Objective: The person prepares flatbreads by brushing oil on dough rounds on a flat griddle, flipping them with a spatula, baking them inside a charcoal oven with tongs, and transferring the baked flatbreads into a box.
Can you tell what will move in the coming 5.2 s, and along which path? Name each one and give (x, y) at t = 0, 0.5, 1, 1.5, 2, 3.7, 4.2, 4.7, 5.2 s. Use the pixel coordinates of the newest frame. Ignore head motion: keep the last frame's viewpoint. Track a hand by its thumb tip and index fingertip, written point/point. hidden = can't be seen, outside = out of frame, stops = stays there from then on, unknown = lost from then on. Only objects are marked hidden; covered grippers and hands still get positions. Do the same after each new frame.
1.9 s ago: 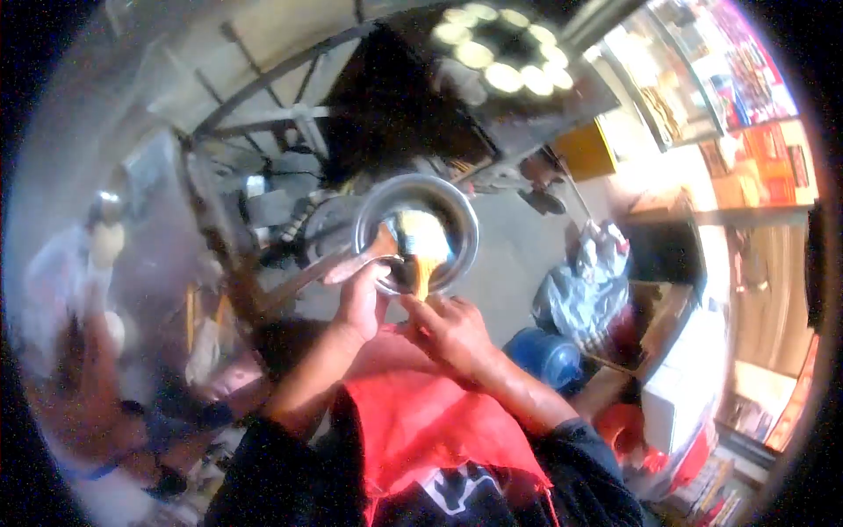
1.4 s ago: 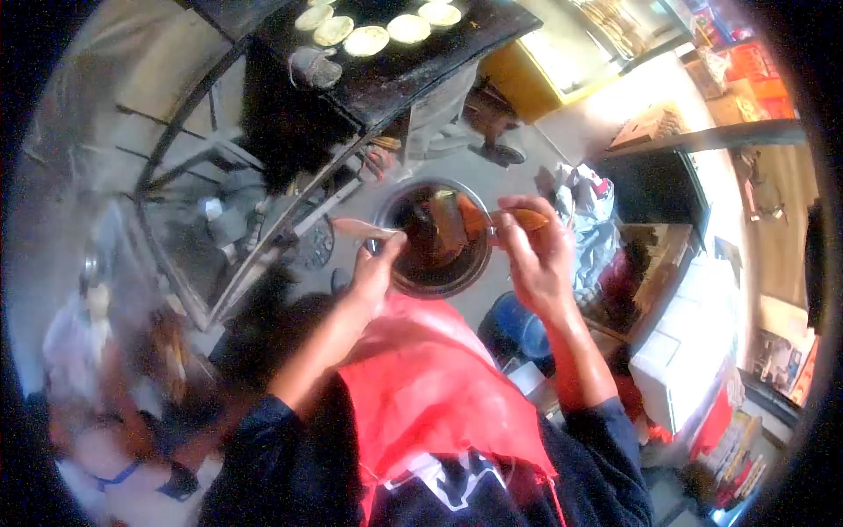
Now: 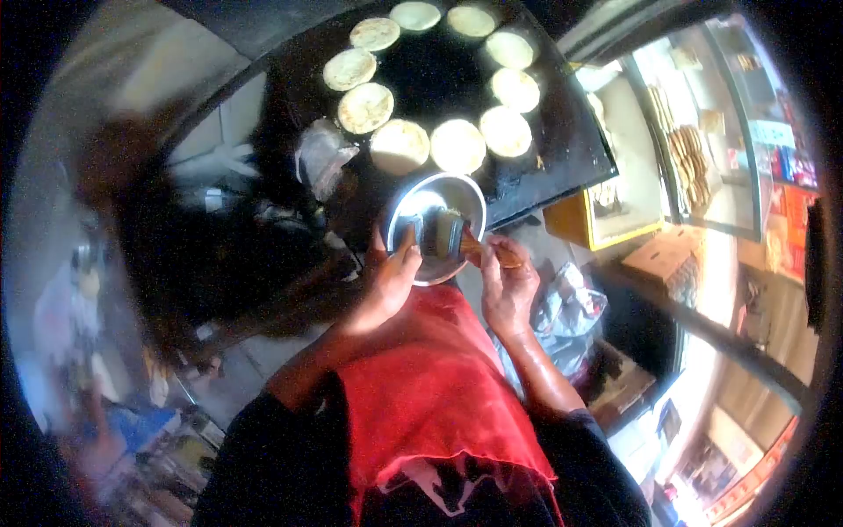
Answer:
steel bowl: (433, 228) (387, 214) (346, 167) (331, 159) (312, 169) (243, 63) (284, 57) (316, 50) (314, 81)
basting brush with orange handle: (464, 241) (513, 154) (530, 110) (531, 122) (408, 122) (385, 0) (493, 8) (536, 49) (536, 104)
basting brush with brown wooden handle: (406, 241) (356, 252) (324, 217) (312, 212) (298, 220) (245, 121) (277, 115) (291, 114) (293, 141)
left hand: (411, 251)/(402, 221) (358, 248)/(363, 236) (324, 216)/(327, 204) (308, 211)/(312, 202) (300, 219)/(301, 207) (252, 120)/(237, 127) (278, 120)/(277, 123) (301, 112)/(303, 114) (296, 138)/(298, 133)
right hand: (493, 251)/(492, 242) (537, 162)/(524, 159) (574, 124)/(566, 126) (570, 141)/(561, 143) (467, 126)/(458, 128) (435, 11)/(431, 13) (524, 31)/(531, 31) (570, 84)/(567, 85) (580, 144)/(571, 140)

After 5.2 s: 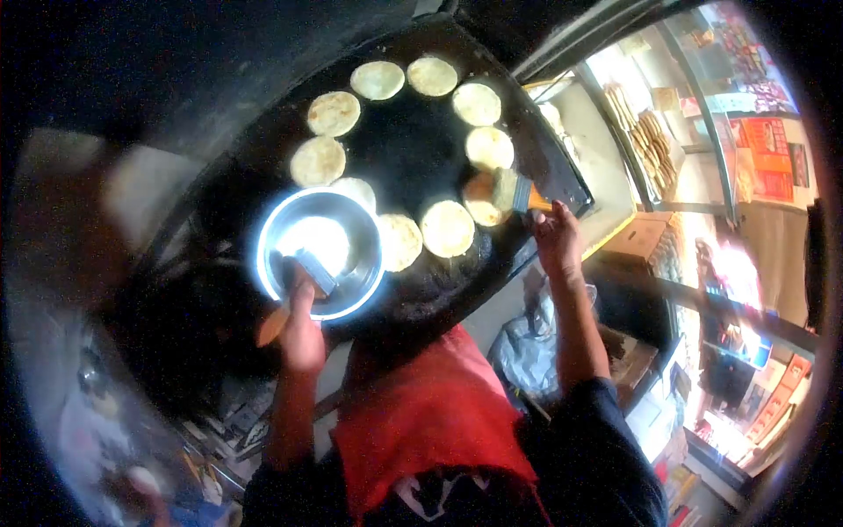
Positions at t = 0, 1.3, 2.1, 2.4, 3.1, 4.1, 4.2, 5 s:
steel bowl: (319, 253) (373, 484) (159, 466) (131, 464) (131, 464) hidden hidden hidden
basting brush with orange handle: (524, 195) (372, 485) (168, 466) (137, 463) (137, 463) hidden hidden hidden
basting brush with brown wooden handle: (300, 287) (327, 474) (168, 462) (145, 437) hidden hidden hidden hidden
wooden tongs: hidden hidden (204, 474) (204, 474) (211, 458) (498, 430) (487, 422) (450, 424)
white cloth: hidden hidden hidden (215, 472) (235, 461) (400, 461) (393, 461) (292, 296)
left hand: (303, 285)/(295, 265) (338, 461)/(340, 442) (167, 453)/(169, 442) (157, 442)/(159, 434) (218, 484)/(213, 469) (407, 484)/(410, 475) (404, 484)/(408, 476) (289, 340)/(293, 322)
right hand: (562, 205)/(553, 201) (449, 450)/(456, 429) (364, 464)/(367, 461) (369, 454)/(369, 448) (250, 513)/(237, 483) (481, 469)/(501, 448) (478, 459)/(493, 439) (439, 450)/(445, 451)

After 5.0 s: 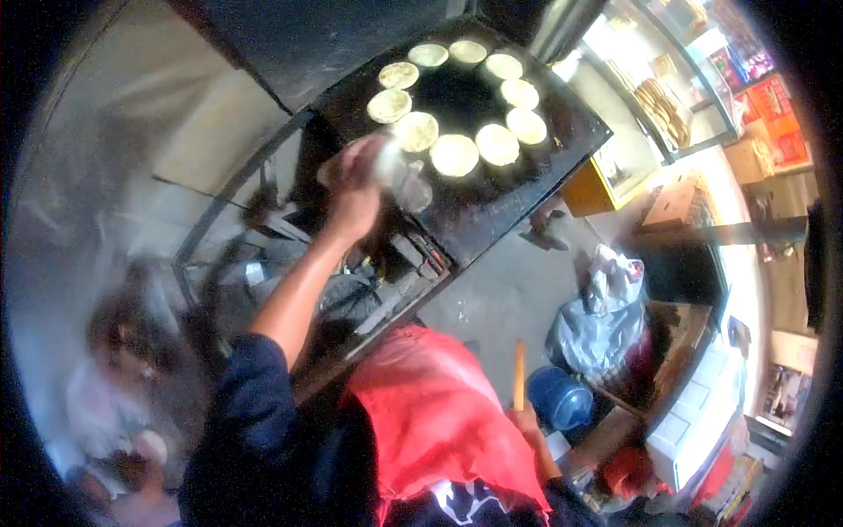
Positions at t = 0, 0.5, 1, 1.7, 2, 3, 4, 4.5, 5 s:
wooden tongs: (519, 378) (491, 393) (515, 349) (488, 269) (479, 261) (501, 262) (550, 175) (534, 22) (488, 60)
white cloth: (378, 161) (405, 179) (399, 182) (289, 273) (265, 294) (291, 368) (443, 373) (444, 376) hidden
black flat griddle plate: (461, 129) (460, 129) (456, 134) (371, 198) (343, 214) (324, 234) (329, 224) stops
left hand: (377, 173)/(384, 152) (418, 189)/(417, 180) (409, 191)/(407, 183) (303, 285)/(297, 276) (277, 301)/(273, 296) (307, 369)/(299, 367) (458, 367)/(453, 367) (462, 361)/(458, 362) (483, 338)/(477, 341)
right hand: (509, 408)/(515, 410) (478, 420)/(489, 413) (494, 368)/(493, 374) (481, 309)/(488, 301) (479, 304)/(490, 294) (536, 293)/(533, 277) (579, 196)/(576, 179) (556, 50)/(553, 42) (504, 64)/(500, 52)

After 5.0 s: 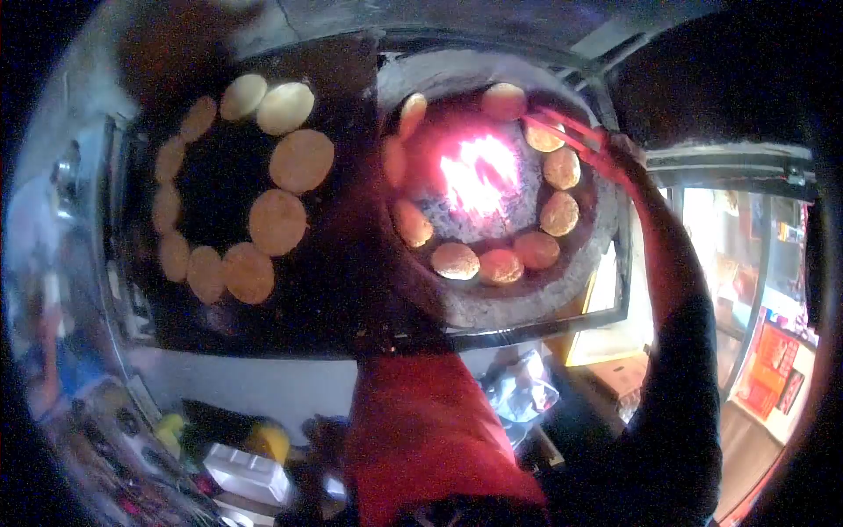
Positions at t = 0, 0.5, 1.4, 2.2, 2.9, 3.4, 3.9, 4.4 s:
wooden tongs: (569, 134) (539, 90) (585, 162) (518, 290) (497, 300) (448, 251) (498, 320) (559, 513)
white cloth: hidden hidden (317, 408) (315, 396) (317, 398) (302, 392) (293, 379) (425, 426)
golden baked flatbread: (412, 223) (412, 223) (412, 223) (412, 223) (412, 223) (411, 213) (499, 256) (534, 478)
golden baked flatbread: (503, 101) (480, 95) stops
left hand: (334, 405)/(330, 401) (335, 403)/(332, 399) (330, 411)/(328, 406) (332, 408)/(326, 402) (330, 403)/(325, 401) (313, 404)/(314, 396) (305, 387)/(304, 376) (439, 408)/(444, 399)
right hand: (583, 154)/(593, 134) (560, 105)/(558, 72) (597, 190)/(606, 178) (557, 317)/(560, 289) (512, 318)/(526, 286) (473, 273)/(476, 252) (501, 385)/(504, 358) outside

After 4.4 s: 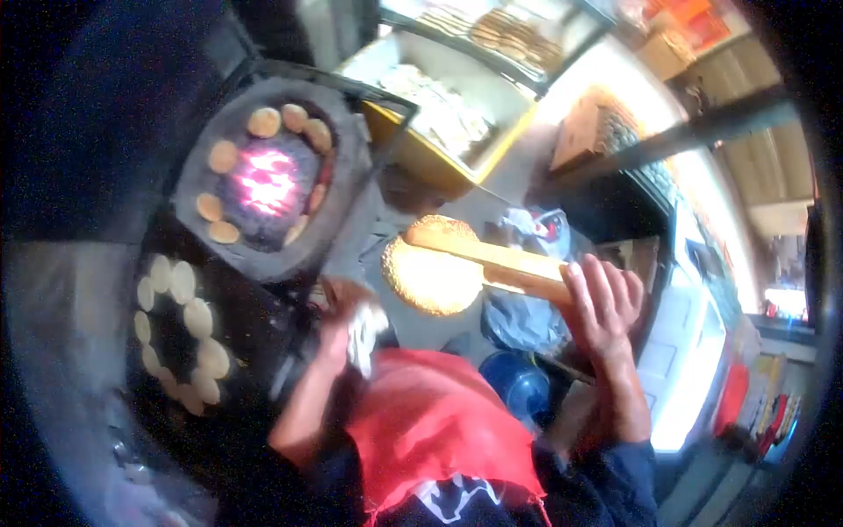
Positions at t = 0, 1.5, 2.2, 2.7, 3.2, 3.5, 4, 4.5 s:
wooden tongs: (498, 261) (710, 391) (480, 328) (289, 331) (279, 318) (318, 297) (437, 282) (469, 279)
white cloth: (365, 333) (397, 348) (336, 420) (257, 424) (195, 419) (167, 415) (170, 422) (174, 400)
black flat griddle plate: (195, 336) (195, 336) (195, 336) (195, 336) (195, 336) (206, 333) (205, 332) (217, 301)
golden baked flatbread: (432, 266) (701, 376) hidden hidden hidden hidden hidden hidden
left hand: (344, 309)/(357, 302) (407, 344)/(392, 339) (348, 424)/(342, 426) (264, 438)/(265, 440) (172, 426)/(178, 426) (162, 420)/(169, 419) (158, 422)/(166, 420) (161, 402)/(171, 400)
right hand: (563, 287)/(568, 266) (699, 409)/(711, 410) (508, 384)/(507, 351) (314, 372)/(326, 343) (302, 358)/(311, 316) (338, 342)/(354, 298) (439, 321)/(462, 304) (477, 306)/(492, 299)

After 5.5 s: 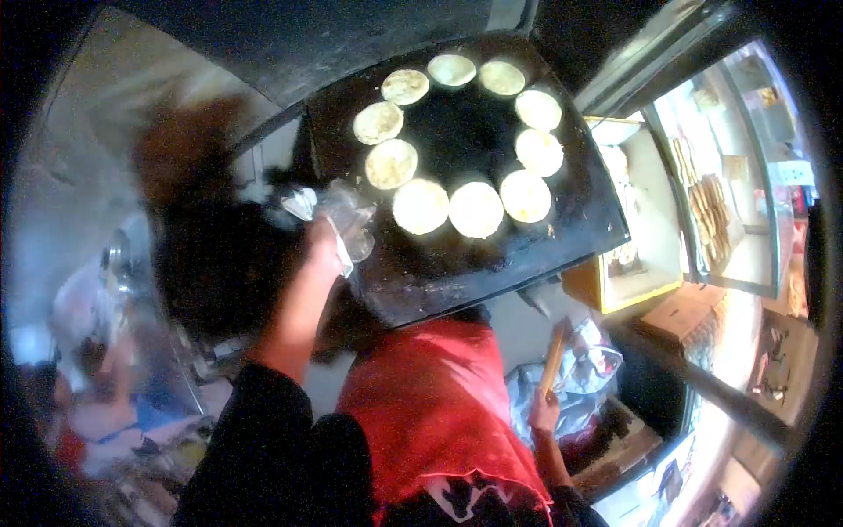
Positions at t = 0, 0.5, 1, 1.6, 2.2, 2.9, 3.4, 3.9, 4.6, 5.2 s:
wooden tongs: (551, 364) (425, 331) (301, 381) (208, 387) (191, 418) (159, 342) (156, 342) (156, 342) hidden hidden
white cloth: (317, 221) (340, 330) (307, 400) (206, 395) (193, 428) (160, 359) (159, 361) (159, 361) hidden hidden
metal slotted spatula: hidden hidden hidden hidden (154, 357) (252, 381) (303, 406) (438, 457) (495, 379) (499, 351)
left hand: (321, 205)/(338, 206) (317, 341)/(346, 327) (305, 422)/(306, 414) (203, 406)/(201, 398) (196, 439)/(182, 427) (165, 371)/(148, 358) (214, 397)/(209, 380) (303, 428)/(303, 417) (381, 246)/(390, 231) (432, 120)/(427, 112)
right hand: (538, 389)/(538, 392) (417, 399)/(439, 374) (400, 441)/(411, 424) (336, 419)/(343, 409) (172, 371)/(168, 361) (266, 424)/(265, 411) (313, 440)/(319, 436) (425, 480)/(424, 481) (472, 431)/(473, 428) (467, 405)/(468, 403)

